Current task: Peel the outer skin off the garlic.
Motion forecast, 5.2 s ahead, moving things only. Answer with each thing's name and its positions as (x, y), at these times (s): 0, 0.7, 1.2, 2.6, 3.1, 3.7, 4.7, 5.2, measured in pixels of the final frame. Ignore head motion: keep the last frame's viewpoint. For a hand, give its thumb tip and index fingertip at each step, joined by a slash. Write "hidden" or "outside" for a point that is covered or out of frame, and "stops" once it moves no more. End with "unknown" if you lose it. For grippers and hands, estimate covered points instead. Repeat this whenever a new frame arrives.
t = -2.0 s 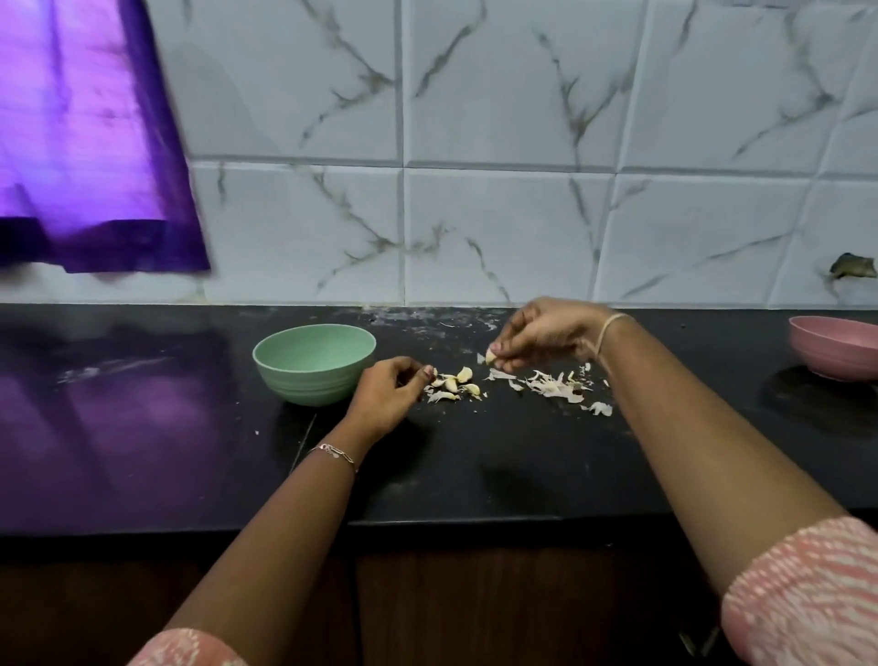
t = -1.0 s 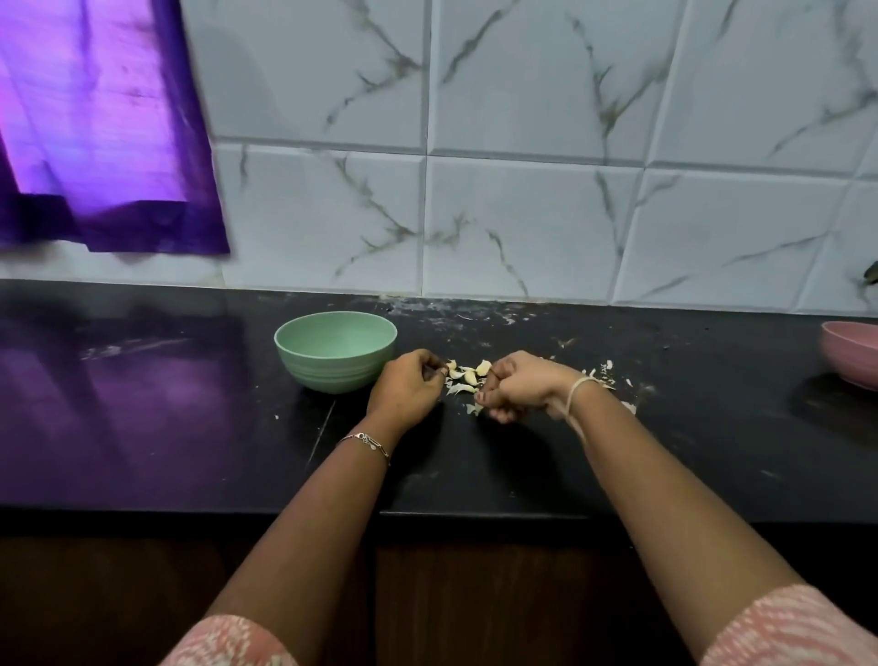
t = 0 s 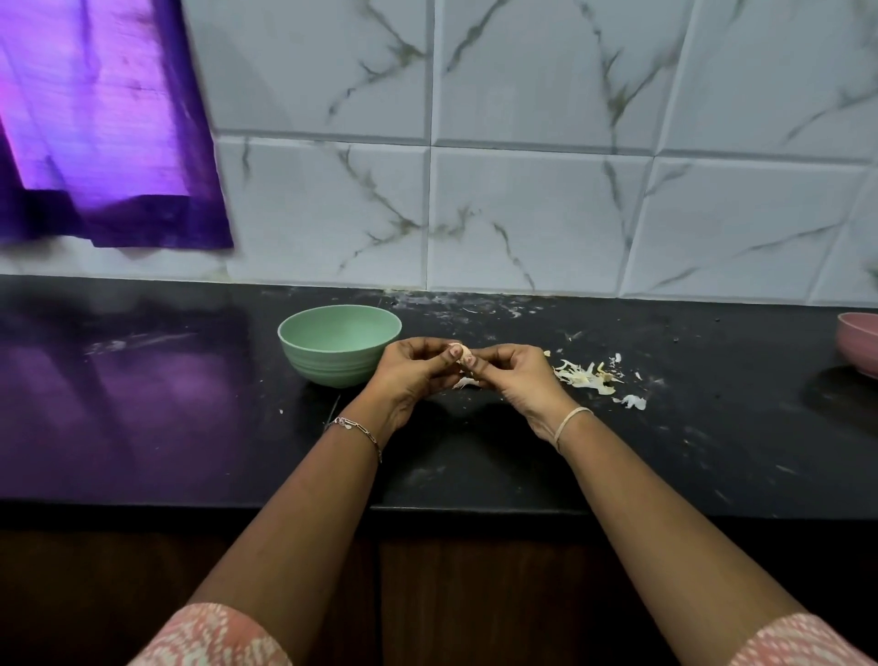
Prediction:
garlic clove: (464, 356) (470, 361) (471, 364) (468, 367) (486, 359) (483, 346) (452, 316) hidden
garlic clove: hidden hidden hidden hidden hidden hidden (473, 391) (497, 385)
left hand: (461, 351)/(462, 349) (467, 366)/(471, 358) (466, 371)/(473, 365) (455, 359)/(462, 352) (468, 356)/(468, 363) (470, 348)/(475, 351) (435, 321)/(433, 330) (333, 317)/(343, 313)
right hand: (465, 359)/(462, 357) (464, 379)/(470, 373) (465, 374)/(472, 376) (489, 357)/(484, 352) (489, 357)/(484, 348) (483, 350)/(483, 340) (457, 406)/(473, 386) (515, 387)/(511, 384)

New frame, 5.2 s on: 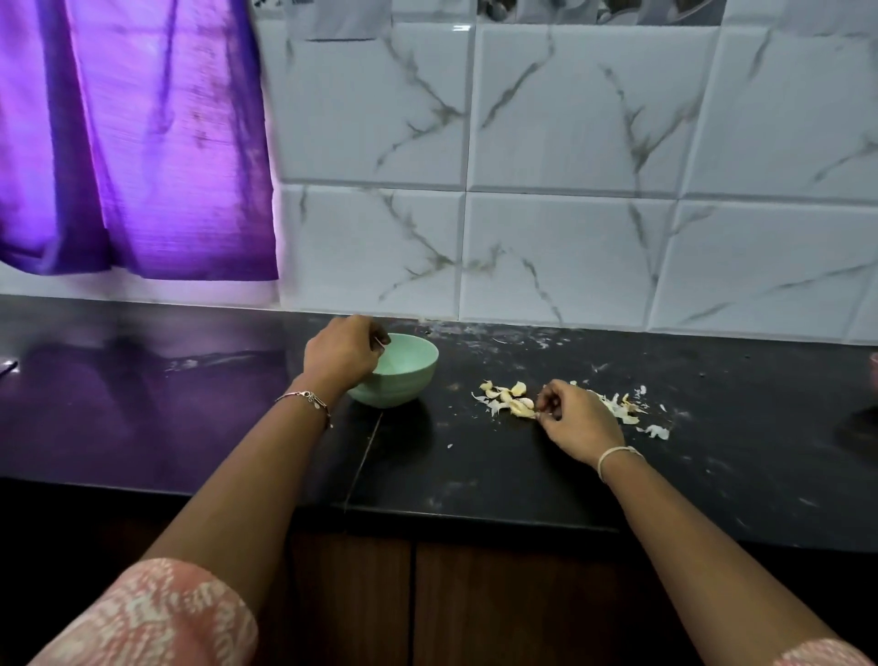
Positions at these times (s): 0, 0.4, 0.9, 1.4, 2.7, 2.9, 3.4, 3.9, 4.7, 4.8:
garlic clove: (525, 411) (542, 394) (519, 390) (512, 392) (513, 389) (516, 387) (505, 395) stops
left hand: (379, 344)/(388, 341) (484, 366)/(492, 346) (509, 396)/(506, 390) (513, 397)/(507, 375) (512, 395)/(519, 390) (514, 395)/(521, 388) (502, 393)/(510, 385) (508, 388)/(508, 384) (497, 386)/(491, 393) (493, 388)/(490, 393)
right hand: (542, 413)/(538, 410) (549, 391)/(537, 388) (528, 382)/(518, 385) (514, 397)/(517, 391) (518, 397)/(522, 390) (527, 392)/(528, 384) (594, 381)/(583, 375) (608, 396)/(608, 394) (506, 405)/(510, 381) (513, 410)/(506, 390)

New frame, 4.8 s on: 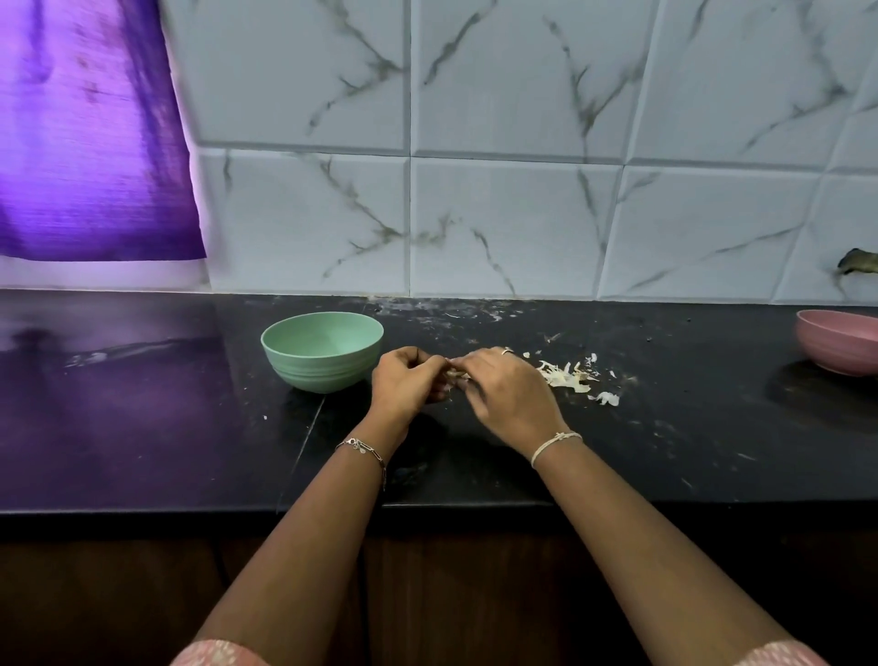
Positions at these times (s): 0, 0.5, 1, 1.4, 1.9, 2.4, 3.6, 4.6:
garlic clove: (454, 373) (477, 389) (483, 396) (484, 398) (464, 362) (462, 363) (465, 357) (455, 360)
left hand: (442, 365)/(439, 370) (429, 347)/(444, 369) (411, 334)/(439, 361) (442, 370)/(447, 358) (464, 361)/(459, 363) (453, 358)/(461, 358) (452, 361)/(468, 348) (463, 355)/(463, 351)
right hand: (464, 386)/(456, 366) (473, 391)/(480, 393) (484, 400)/(492, 406) (482, 387)/(494, 400) (465, 356)/(462, 372) (458, 360)/(460, 370) (473, 354)/(469, 361) (544, 350)/(543, 352)

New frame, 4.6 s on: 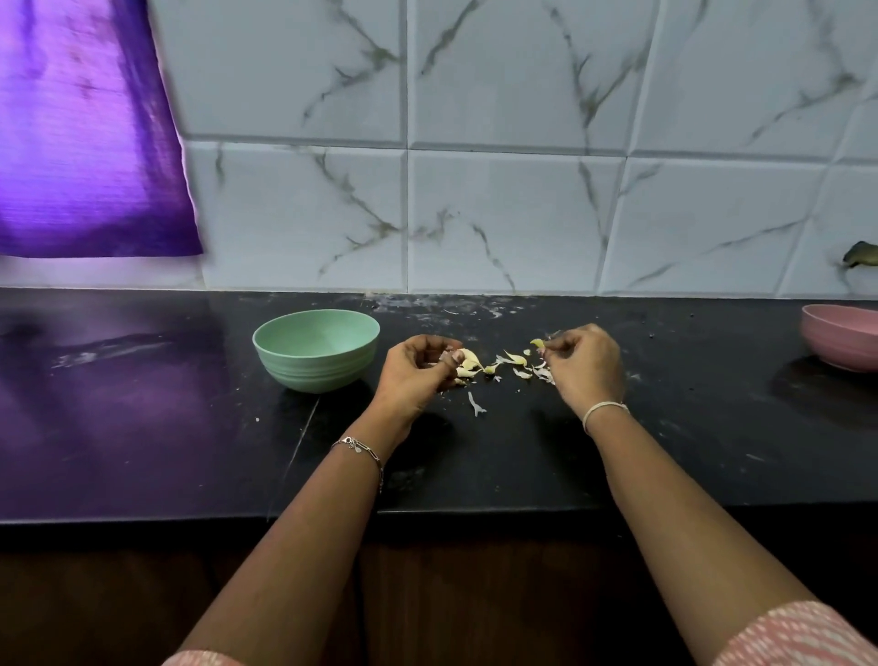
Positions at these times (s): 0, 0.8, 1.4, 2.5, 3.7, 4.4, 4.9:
garlic clove: (454, 358) (465, 358) (468, 361) (455, 369) (474, 353) stops
left hand: (462, 354)/(462, 350) (461, 363)/(461, 353) (463, 373)/(462, 361) (433, 373)/(451, 353) (459, 360)/(466, 353) (458, 357)/(455, 353) (464, 366)/(459, 352)
right hand: (545, 347)/(545, 350) (480, 365)/(472, 363) (483, 364)/(477, 364) (486, 387)/(481, 387) (488, 339)/(478, 352) (473, 366)/(480, 357) (474, 365)/(468, 348)

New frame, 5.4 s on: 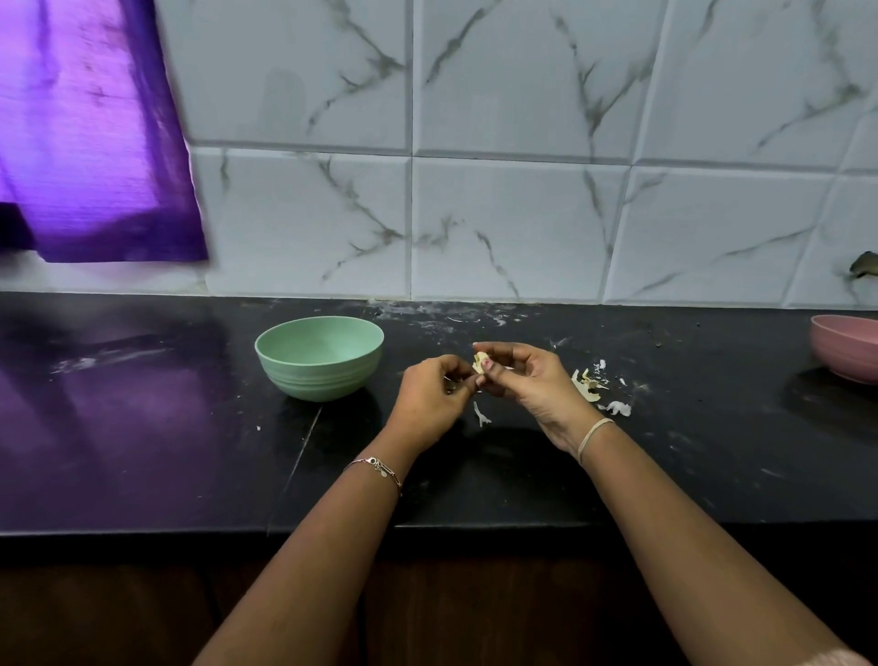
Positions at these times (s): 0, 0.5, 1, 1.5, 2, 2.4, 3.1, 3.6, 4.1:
garlic clove: (481, 361) (506, 357) (585, 331) (568, 336) (512, 354) (484, 359) (406, 296) hidden hidden
left hand: (482, 379)/(477, 380) (478, 384)/(475, 384) (540, 366)/(539, 363) (512, 348)/(531, 337) (510, 365)/(506, 342) (492, 372)/(487, 350) (411, 304)/(420, 294) (336, 315)/(344, 314) (447, 379)/(454, 366)
right hand: (482, 364)/(475, 348) (502, 363)/(496, 345) (584, 335)/(581, 321) (567, 342)/(576, 332) (524, 368)/(527, 351) (492, 362)/(495, 359) (495, 348)/(497, 350) (520, 367)/(512, 363) (470, 378)/(462, 372)

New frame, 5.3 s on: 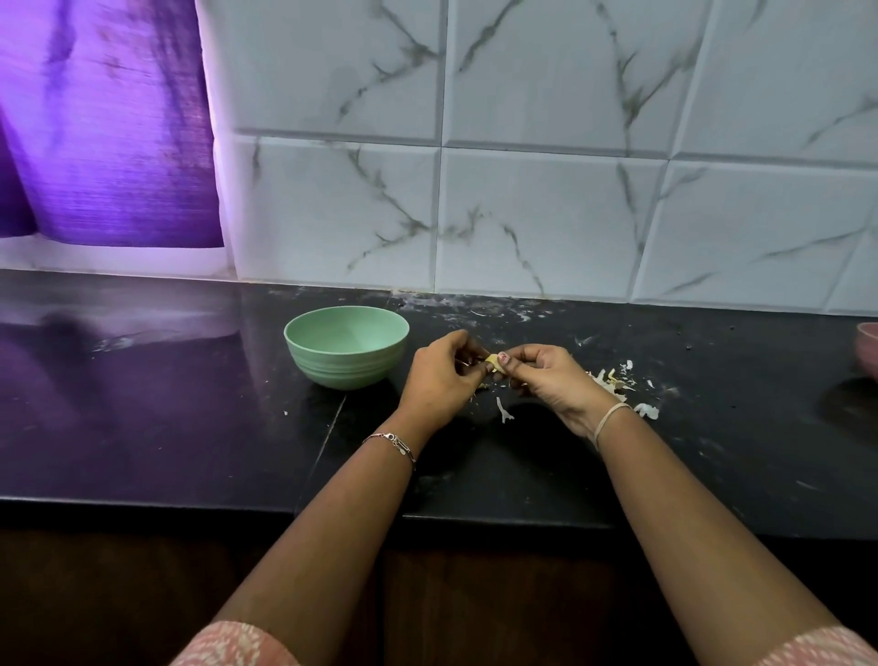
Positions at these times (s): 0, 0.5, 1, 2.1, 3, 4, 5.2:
garlic clove: (495, 363) (517, 387) (520, 388) (520, 396) (493, 397) (496, 353) (475, 345)
left hand: (488, 368)/(482, 362) (472, 386)/(482, 384) (467, 375)/(473, 372) (488, 386)/(488, 383) (452, 376)/(456, 355) (481, 385)/(482, 355) (475, 352)/(470, 350)
right hand: (496, 360)/(493, 363) (516, 387)/(524, 384) (518, 393)/(525, 393) (518, 395)/(529, 397) (490, 394)/(496, 398) (491, 343)/(499, 356) (480, 343)/(479, 347)

